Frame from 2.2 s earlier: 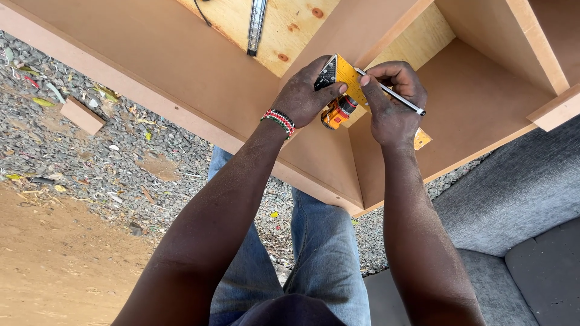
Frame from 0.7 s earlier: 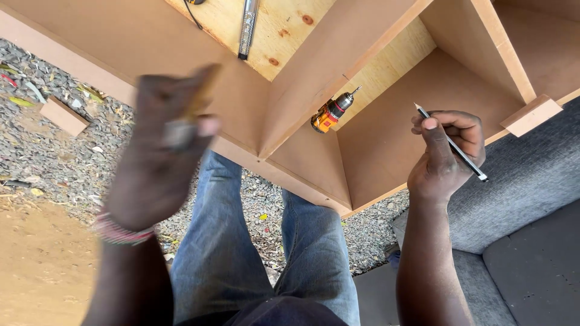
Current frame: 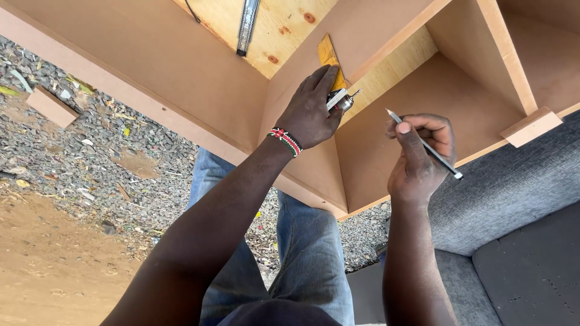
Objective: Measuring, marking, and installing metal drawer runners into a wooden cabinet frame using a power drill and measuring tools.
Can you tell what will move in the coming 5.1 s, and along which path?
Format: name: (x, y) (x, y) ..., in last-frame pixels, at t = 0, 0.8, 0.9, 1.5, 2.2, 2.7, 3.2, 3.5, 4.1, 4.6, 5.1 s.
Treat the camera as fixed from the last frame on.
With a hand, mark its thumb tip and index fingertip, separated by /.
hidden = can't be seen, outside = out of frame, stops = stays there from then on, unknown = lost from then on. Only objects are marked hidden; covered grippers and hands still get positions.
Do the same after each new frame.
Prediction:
black and white pencil: (424, 145) (334, 20) (328, 27) (332, 36) (330, 33) (330, 35) (320, 21) (325, 17) (346, 6) (335, 19) (352, 45)
left hand: (341, 111)/(335, 67) (337, 113)/(340, 68) (337, 114)/(340, 68) (338, 114)/(340, 71) (337, 112)/(338, 70) (336, 112)/(339, 69) (340, 114)/(339, 70) (344, 91)/(338, 71) (340, 61)/(328, 51) (339, 57)/(330, 51) (334, 64)/(335, 54)
right hand: (402, 122)/(409, 118) (318, 31)/(339, 52) (317, 43)/(340, 60) (324, 52)/(341, 69) (324, 52)/(344, 67) (324, 52)/(343, 68) (320, 43)/(335, 51) (320, 40)/(335, 49) (367, 24)/(354, 25) (337, 26)/(349, 35) (331, 53)/(347, 68)

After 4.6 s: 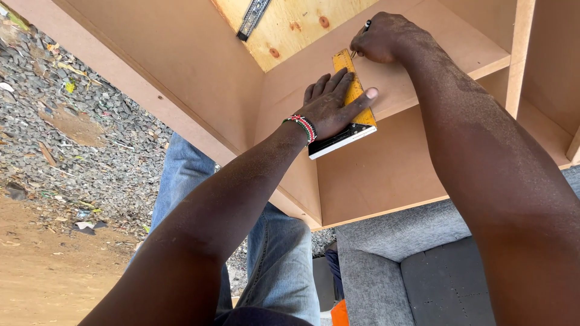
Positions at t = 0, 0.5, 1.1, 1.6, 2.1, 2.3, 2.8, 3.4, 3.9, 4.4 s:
yellow try square with black handle: (356, 96) (358, 97) (358, 101) (362, 104) (362, 106) (363, 106) (358, 105) (363, 121) outside (567, 129)
black and white pencil: (361, 38) (399, 89) (404, 98) (383, 60) (362, 36) (370, 44) (456, 126) (405, 195) (507, 163) (467, 164)
left hand: (373, 91)/(351, 72) (356, 89)/(350, 73) (358, 89)/(351, 70) (363, 93)/(348, 62) (362, 92)/(346, 57) (362, 93)/(346, 57) (358, 94)/(342, 57) (286, 84)/(275, 70) (298, 134)/(285, 121) (296, 133)/(286, 121)
right hand: (360, 46)/(369, 58) (378, 93)/(382, 107) (392, 100)/(380, 118) (370, 65)/(364, 72) (358, 43)/(349, 43) (361, 42)/(354, 55) (419, 133)/(413, 159) (382, 185)/(381, 193) (526, 148)/(518, 153) (507, 149)/(482, 135)

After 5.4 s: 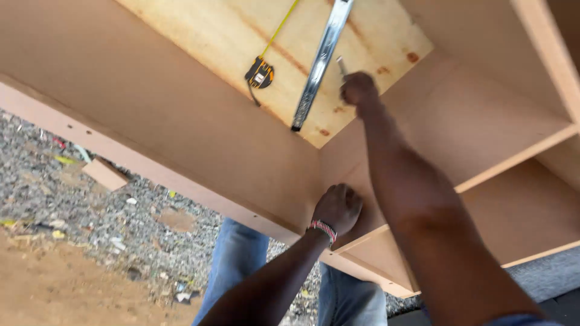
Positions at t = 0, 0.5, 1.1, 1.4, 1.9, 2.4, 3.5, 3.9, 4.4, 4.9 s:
black and white pencil: (343, 71) (386, 38) (386, 38) (386, 38) (386, 38) (386, 38) hidden hidden hidden hidden
metal drawer runner: (326, 53) (336, 45) (306, 129) (312, 138) (324, 147) (316, 163) (309, 155) (313, 161) stops
orange cordless drill: (402, 200) (402, 200) (402, 200) (402, 200) (402, 200) (402, 200) (402, 200) (402, 200) (402, 200) (390, 196)
left hand: (368, 192)/(355, 193) (293, 114)/(289, 106) (278, 77)/(307, 84) (292, 102)/(318, 113) (306, 129)/(334, 137) (303, 139)/(310, 136) (322, 143)/(332, 144) (325, 146)/(335, 148) (323, 145)/(336, 146) (319, 145)/(333, 148)
right hand: (349, 82)/(348, 79) (297, 95)/(325, 98) (307, 150)/(316, 151) (317, 179)/(318, 181) (344, 108)/(356, 107) (345, 71)/(353, 71) (437, 172)/(445, 176) (435, 170)/(443, 173) (434, 173)/(441, 175) (360, 203)/(384, 181)

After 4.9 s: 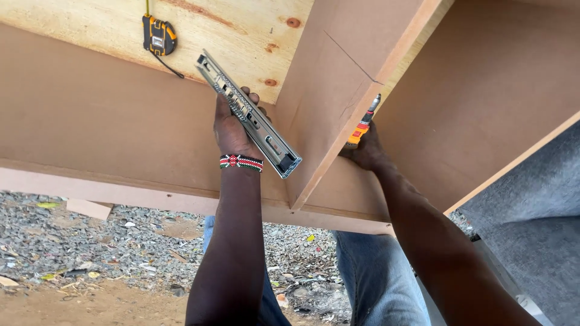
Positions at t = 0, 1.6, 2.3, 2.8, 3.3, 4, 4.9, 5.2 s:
metal drawer runner: (248, 114) (350, 39) (352, 20) (349, 25) (333, 54) (303, 82) (295, 87) (295, 87)
orange cordless drill: (361, 129) (579, 283) hidden hidden (554, 24) (417, 156) (378, 125) (380, 131)
small screw: hidden outside hidden hidden outside (464, 99) (412, 97) (425, 99)
left hand: (226, 91)/(245, 89) (342, 40)/(343, 17) (350, 14)/outside (347, 22)/outside (331, 48)/(347, 29) (303, 92)/(292, 70) outside (378, 9)/(370, 21)
right hand: (332, 149)/(353, 116) (495, 232)/(495, 160) unknown

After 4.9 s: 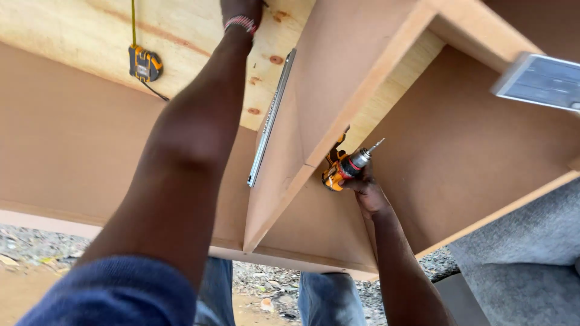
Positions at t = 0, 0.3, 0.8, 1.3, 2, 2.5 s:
black and white pencil: hidden (260, 82) outside outside (385, 156) (235, 53)
small wooden block: outside outside outside (361, 188) (279, 147) (282, 149)
left hand: outside (293, 105)/(281, 118) outside/(545, 162) (346, 208)/(349, 163) (272, 174)/(276, 142) (278, 171)/(275, 130)
right hand: (337, 187)/(349, 154) (419, 193)/(413, 186) (570, 265)/(554, 262) (547, 273)/(527, 264) (327, 168)/(326, 160) (247, 72)/(242, 74)

